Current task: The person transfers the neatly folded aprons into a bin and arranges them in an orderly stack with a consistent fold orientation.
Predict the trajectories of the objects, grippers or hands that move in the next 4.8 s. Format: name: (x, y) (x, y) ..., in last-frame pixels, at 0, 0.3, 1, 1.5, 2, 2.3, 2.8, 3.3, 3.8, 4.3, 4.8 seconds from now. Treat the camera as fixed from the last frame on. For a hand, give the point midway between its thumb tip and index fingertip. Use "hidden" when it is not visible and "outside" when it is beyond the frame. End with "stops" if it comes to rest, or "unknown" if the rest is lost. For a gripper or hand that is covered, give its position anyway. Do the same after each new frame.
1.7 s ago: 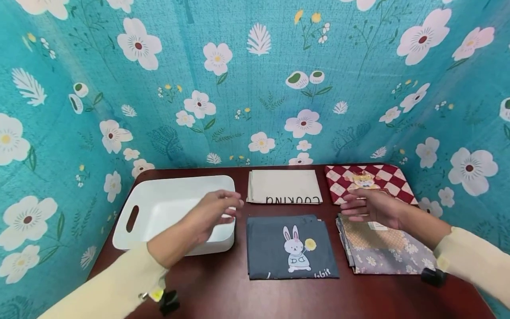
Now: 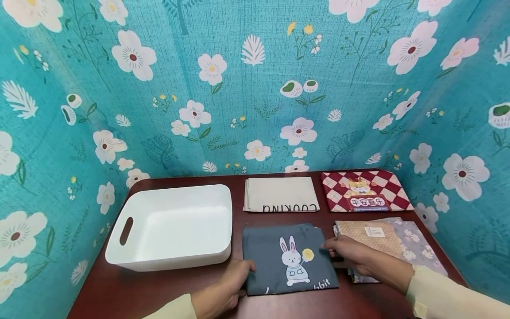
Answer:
gray folded apron with rabbit print: (288, 260) (290, 263) (298, 262) (302, 256) (303, 253) (304, 249) (304, 243) (298, 233) (284, 225) (269, 221) (252, 215)
left hand: (255, 270) (257, 271) (265, 267) (267, 261) (268, 257) (268, 254) (264, 249) (253, 238) (238, 229) (222, 227) (206, 221)
right hand: (328, 250) (325, 252) (332, 250) (335, 243) (337, 239) (338, 235) (339, 229) (335, 215) (324, 208) (309, 201) (295, 198)

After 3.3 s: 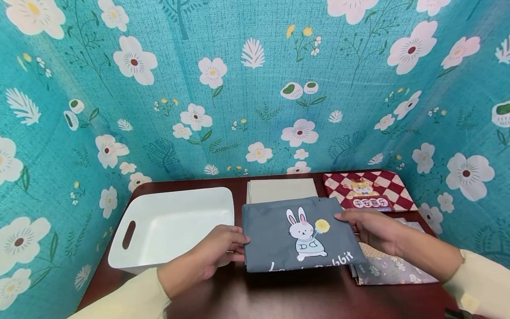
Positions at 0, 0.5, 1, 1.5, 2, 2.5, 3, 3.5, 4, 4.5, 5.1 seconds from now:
gray folded apron with rabbit print: (300, 235) (285, 227) (269, 224) (253, 218) (236, 216) (223, 212) (207, 213) (193, 212) (182, 214) (179, 216) (172, 220)
left hand: (255, 241) (240, 232) (224, 229) (208, 224) (193, 222) (180, 219) (165, 215) (148, 215) (138, 218) (135, 222) (131, 224)
right hand: (337, 217) (326, 210) (310, 203) (297, 200) (284, 200) (269, 198) (254, 200) (241, 197) (230, 200) (224, 201) (219, 208)

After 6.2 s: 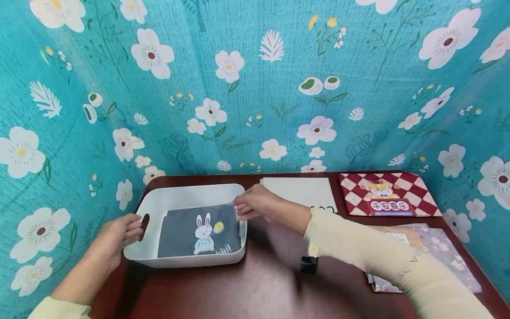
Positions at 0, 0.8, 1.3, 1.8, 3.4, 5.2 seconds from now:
cream folded apron with COOKING lettering: (299, 193) (299, 193) (299, 193) (299, 193) (299, 193) (325, 192)
left hand: (143, 216) (177, 212) (210, 205) (238, 195) unknown
right hand: (237, 204) (263, 195) (294, 190) (317, 187) (334, 181) (343, 183)

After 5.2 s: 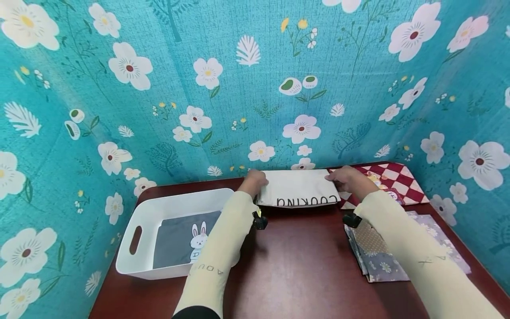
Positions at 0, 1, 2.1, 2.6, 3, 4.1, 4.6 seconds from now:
cream folded apron with COOKING lettering: (296, 188) (296, 181) (299, 192) (294, 202) (293, 214) (278, 215) (266, 211)
left hand: (268, 180) (264, 170) (261, 180) (260, 192) (256, 201) (239, 203) (225, 203)
right hand: (331, 179) (334, 169) (337, 177) (336, 185) (339, 191) (325, 192) (314, 189)

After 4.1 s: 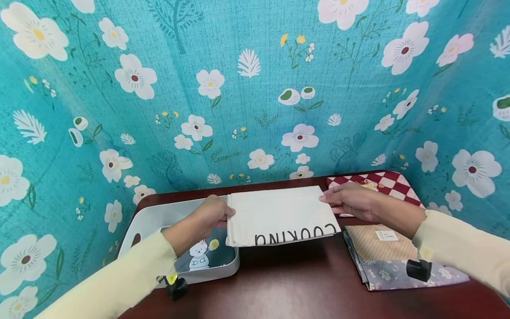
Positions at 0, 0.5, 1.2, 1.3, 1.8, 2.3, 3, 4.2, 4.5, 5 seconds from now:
cream folded apron with COOKING lettering: (280, 216) (268, 214) (252, 212) (249, 211) (238, 210) (226, 209) (206, 215) (179, 223) (178, 225) (178, 229)
left hand: (239, 209) (226, 209) (211, 207) (208, 207) (197, 206) (187, 206) (164, 213) (137, 218) (136, 220) (134, 228)
right hand: (323, 199) (313, 196) (297, 194) (294, 193) (284, 191) (274, 191) (254, 197) (229, 203) (227, 207) (229, 210)

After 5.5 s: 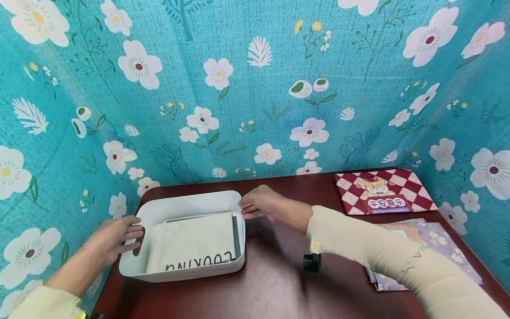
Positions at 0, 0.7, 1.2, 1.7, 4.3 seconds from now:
left hand: (140, 220) (175, 212) (207, 211) (236, 206) unknown
right hand: (242, 203) (271, 196) (302, 189) (325, 189) unknown

